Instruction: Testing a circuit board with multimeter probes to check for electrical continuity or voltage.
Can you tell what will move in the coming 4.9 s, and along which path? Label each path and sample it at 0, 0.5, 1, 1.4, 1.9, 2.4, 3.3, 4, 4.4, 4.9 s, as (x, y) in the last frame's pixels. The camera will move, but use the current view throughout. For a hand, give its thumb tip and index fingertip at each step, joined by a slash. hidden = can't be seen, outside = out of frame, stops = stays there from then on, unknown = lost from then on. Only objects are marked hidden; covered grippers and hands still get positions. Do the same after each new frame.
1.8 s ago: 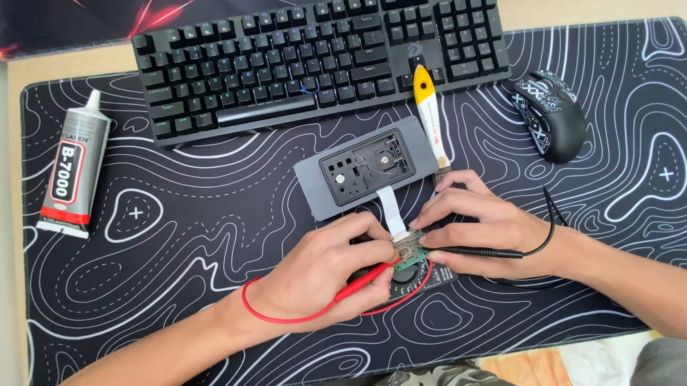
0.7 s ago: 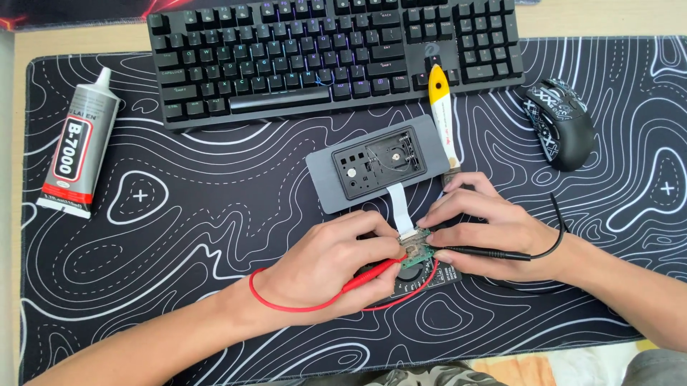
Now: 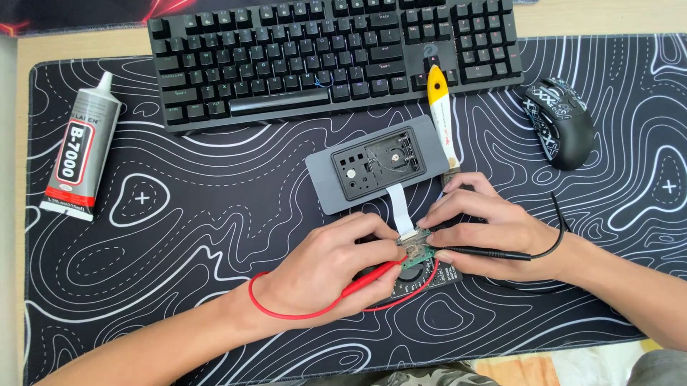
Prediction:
red multimeter probe: (369, 278) (371, 279) (369, 280) (373, 283) (368, 302) (369, 296) (368, 297) (370, 289) (368, 286) (372, 284)
black multimeter probe: (486, 252) (488, 252) (489, 251) (489, 250) (490, 250) (490, 250) (490, 250) (490, 250) (490, 243) (490, 238)
left hand: (401, 267)/(396, 266) (401, 264)/(396, 266) (399, 264)/(393, 267) (401, 259)/(389, 271) (392, 265)/(397, 265) (407, 271)/(403, 259) (388, 260)/(404, 267) (403, 261)/(403, 267) (404, 268)/(406, 265) (408, 271)/(413, 258)

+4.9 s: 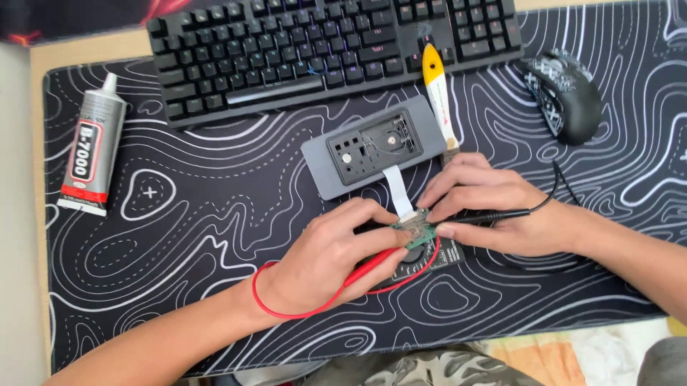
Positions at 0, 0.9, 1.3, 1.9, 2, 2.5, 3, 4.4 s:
black multimeter probe: (488, 217) (487, 229) stops

